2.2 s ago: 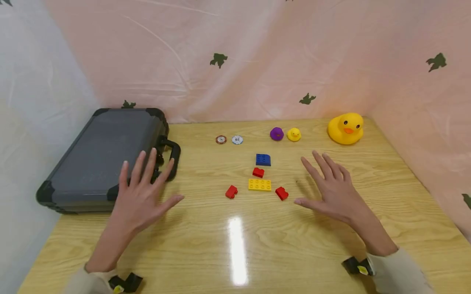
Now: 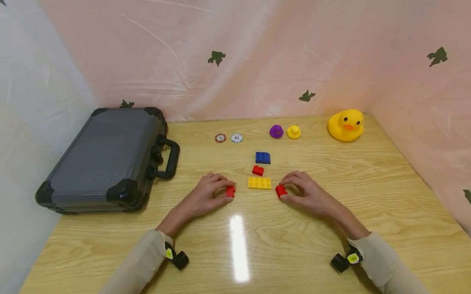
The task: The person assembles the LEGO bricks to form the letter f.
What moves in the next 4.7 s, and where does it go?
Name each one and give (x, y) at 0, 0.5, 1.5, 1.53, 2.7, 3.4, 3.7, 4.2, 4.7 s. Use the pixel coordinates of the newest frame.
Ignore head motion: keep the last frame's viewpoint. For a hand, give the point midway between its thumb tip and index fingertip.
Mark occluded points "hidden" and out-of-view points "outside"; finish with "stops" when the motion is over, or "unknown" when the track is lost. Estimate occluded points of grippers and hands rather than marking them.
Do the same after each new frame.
small red LEGO brick: (230, 191) (234, 191) (247, 195) stops
small red LEGO brick: (281, 191) (281, 189) (268, 193) (268, 193) (253, 193) (250, 193) stops
left hand: (235, 193) (237, 192) (249, 196) stops
right hand: (282, 193) (282, 191) (268, 195) (268, 196) (252, 195) (250, 195) stops

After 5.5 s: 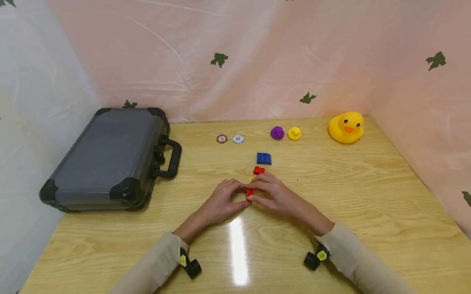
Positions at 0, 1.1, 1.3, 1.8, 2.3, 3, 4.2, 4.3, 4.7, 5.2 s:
right hand: (249, 194) (248, 194) (251, 191) (263, 183) (266, 184) (265, 185) (268, 183) (268, 183) (266, 185) (262, 188)

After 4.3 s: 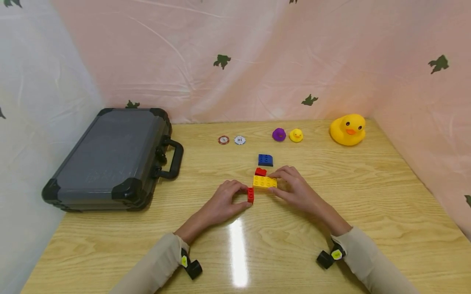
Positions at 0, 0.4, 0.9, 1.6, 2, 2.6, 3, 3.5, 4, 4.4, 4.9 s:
long yellow LEGO brick: (265, 182) (262, 183) (257, 186) (255, 189) stops
right hand: (270, 185) (268, 186) (264, 189) (260, 193) stops

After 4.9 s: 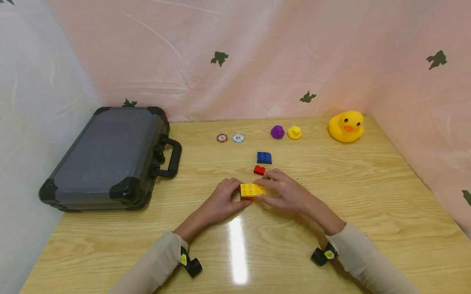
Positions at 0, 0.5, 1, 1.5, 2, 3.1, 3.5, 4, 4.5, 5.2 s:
small red LEGO brick: (259, 170) (259, 170) (259, 170) (259, 170) (259, 170) (260, 171) (262, 172) (262, 174) (255, 183) (251, 186)
right hand: (257, 192) (257, 191) (257, 190) (265, 175) (262, 171) (259, 171) (261, 173) (261, 177) (254, 185) (250, 188)

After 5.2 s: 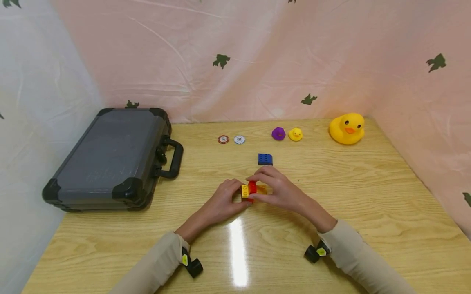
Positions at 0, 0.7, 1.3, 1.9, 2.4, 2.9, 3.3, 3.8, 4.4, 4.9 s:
right hand: (251, 189) (251, 187) (252, 189) (252, 189) (252, 190) (251, 191) (251, 191) (251, 190) (252, 187) (266, 165)

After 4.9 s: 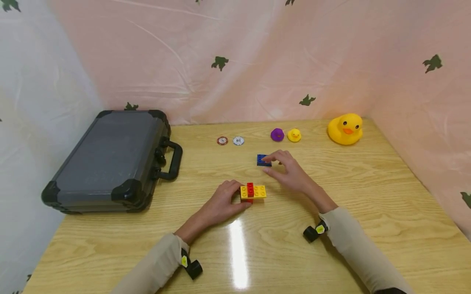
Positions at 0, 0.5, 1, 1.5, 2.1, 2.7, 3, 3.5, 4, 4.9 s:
blue LEGO brick: (264, 160) (264, 160) (264, 160) (264, 161) (263, 162) (258, 170) (255, 173) (255, 179) (256, 184) (257, 185)
right hand: (265, 166) (267, 160) (266, 159) (266, 160) (265, 162) (261, 171) (259, 174) (259, 181) (260, 185) (260, 187)

